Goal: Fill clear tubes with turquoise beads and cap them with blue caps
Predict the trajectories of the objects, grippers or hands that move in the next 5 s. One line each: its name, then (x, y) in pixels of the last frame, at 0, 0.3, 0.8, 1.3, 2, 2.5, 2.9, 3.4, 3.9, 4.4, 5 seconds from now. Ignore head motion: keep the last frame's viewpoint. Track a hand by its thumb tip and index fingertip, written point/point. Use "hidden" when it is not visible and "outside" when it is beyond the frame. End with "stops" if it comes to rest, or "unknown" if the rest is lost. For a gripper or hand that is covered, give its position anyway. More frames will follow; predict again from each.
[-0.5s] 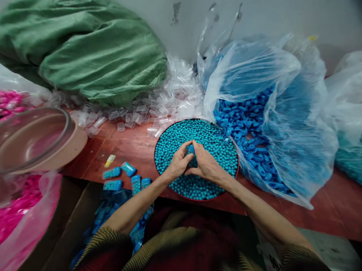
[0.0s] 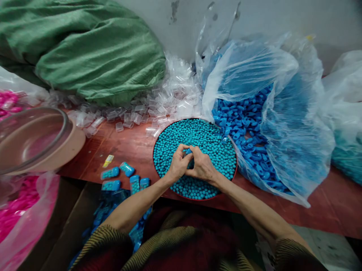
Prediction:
bead-filled tube with blue cap: (189, 157) (168, 149) (122, 148) stops
bead-filled tube with blue cap: hidden hidden hidden (188, 142) (191, 141) (191, 143) (189, 147) (191, 148) (191, 153) (187, 151) (165, 149)
left hand: (194, 153)/(191, 151) (171, 151)/(170, 145) (182, 145)/(180, 139) (191, 145)/(190, 141) (192, 143)/(191, 140) (195, 145)/(193, 136) (193, 148)/(191, 143) (193, 151)/(193, 139) (196, 152)/(194, 148) (192, 151)/(189, 143) (168, 151)/(167, 144)
right hand: (181, 167)/(185, 146) (201, 150)/(198, 141) (221, 138)/(221, 140) (203, 143)/(203, 140) (196, 141)/(192, 141) (197, 143)/(191, 142) (196, 150)/(191, 148) (192, 154)/(189, 142) (183, 164)/(189, 144) (182, 167)/(187, 141) (188, 154)/(188, 140)

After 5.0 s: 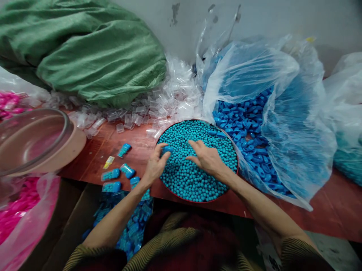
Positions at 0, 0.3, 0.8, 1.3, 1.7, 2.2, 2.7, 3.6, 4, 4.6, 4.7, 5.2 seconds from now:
bead-filled tube with blue cap: (166, 151) (138, 159) (132, 156) stops
bead-filled tube with blue cap: hidden hidden hidden (193, 138) (194, 137) (195, 143) (196, 148) (196, 152) (190, 151) (142, 157) (137, 157) (134, 163)
left hand: (169, 153)/(168, 146) (136, 153)/(134, 146) (193, 141)/(191, 135) (195, 141)/(194, 140) (197, 140)/(196, 134) (198, 146)/(198, 136) (198, 150)/(198, 143) (201, 152)/(197, 145) (195, 151)/(191, 143) unknown
right hand: (189, 156)/(189, 142) (214, 132)/(220, 134) (211, 139)/(212, 132) (199, 139)/(195, 134) (198, 137)/(192, 139) (200, 143)/(195, 145) (202, 150)/(197, 146) (189, 163)/(193, 144) (184, 165)/(189, 143) (201, 159)/(202, 145) (214, 154)/(213, 146) (235, 154)/(236, 149)

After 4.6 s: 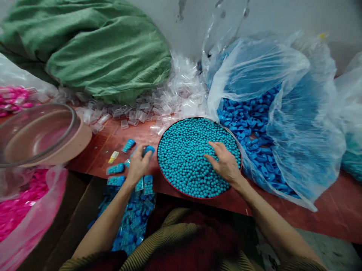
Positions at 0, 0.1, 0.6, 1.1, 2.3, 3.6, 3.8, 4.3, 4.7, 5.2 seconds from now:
bead-filled tube with blue cap: (146, 153) (141, 153) (138, 159) stops
red basin of turquoise beads: (199, 157) (199, 157) (198, 157) (203, 164) stops
handful of empty clear tubes: hidden hidden hidden hidden (181, 114) (201, 130) (196, 129) stops
right hand: (204, 156)/(206, 142) (218, 152)/(217, 143) (239, 152)/(239, 148) (246, 166)/(242, 162) (193, 108)/(192, 106) (203, 147)/(200, 140) (205, 154)/(194, 145) (212, 134)/(203, 131) (204, 130)/(203, 128) (217, 145)/(214, 138)

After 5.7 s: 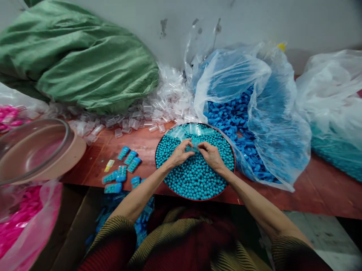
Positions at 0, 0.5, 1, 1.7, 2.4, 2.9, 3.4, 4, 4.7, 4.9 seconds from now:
bead-filled tube with blue cap: hidden hidden hidden hidden hidden hidden hidden (187, 156) (195, 153) (196, 154)
left hand: (193, 153)/(193, 148) (181, 162)/(183, 151) (186, 158)/(187, 151) (191, 159)/(191, 150) (187, 161)/(191, 151) (187, 160)/(193, 144) (190, 159)/(192, 151) (188, 163)/(190, 149) (193, 163)/(195, 146) (193, 162)/(197, 145)
right hand: (200, 148)/(197, 149) (189, 185)/(184, 175) (189, 162)/(186, 160) (191, 144)/(191, 143) (203, 139)/(204, 134) (195, 144)/(189, 138) (183, 147)/(181, 141) (197, 135)/(197, 135) (200, 146)/(195, 145) (201, 148)/(197, 145)

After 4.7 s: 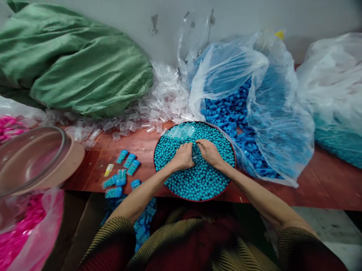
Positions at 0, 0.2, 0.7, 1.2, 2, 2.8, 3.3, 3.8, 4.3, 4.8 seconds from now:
bead-filled tube with blue cap: (194, 153) (195, 154) (179, 163) (182, 158) (185, 154) (185, 153) (185, 157) (186, 157) stops
left hand: (193, 163)/(193, 145) (192, 162)/(195, 144) (173, 170)/(178, 153) (180, 167)/(179, 147) (193, 160)/(184, 144) (188, 161)/(183, 142) (186, 160)/(187, 152) (190, 158)/(189, 153) (192, 158)/(190, 154) (193, 158)/(191, 154)
right hand: (199, 145)/(194, 144) (199, 148)/(195, 144) (188, 184)/(187, 183) (199, 151)/(192, 148) (196, 132)/(191, 137) (237, 121)/(232, 122) (240, 133)/(242, 130) unknown

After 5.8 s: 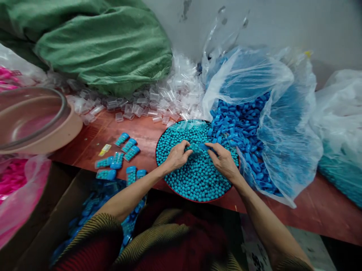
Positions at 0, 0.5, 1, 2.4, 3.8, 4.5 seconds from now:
bead-filled tube with blue cap: (192, 149) (193, 153) (192, 155) (192, 160) (177, 157) (142, 150)
left hand: (191, 151)/(191, 149) (192, 156)/(193, 146) (194, 159)/(195, 147) (195, 164)/(197, 156) (177, 160)/(177, 153) (198, 156)/(198, 151)
right hand: (208, 151)/(202, 145) (200, 154)/(196, 153) (200, 157)/(195, 158) (198, 164)/(194, 163) (181, 175)/(185, 154) (214, 144)/(217, 140)

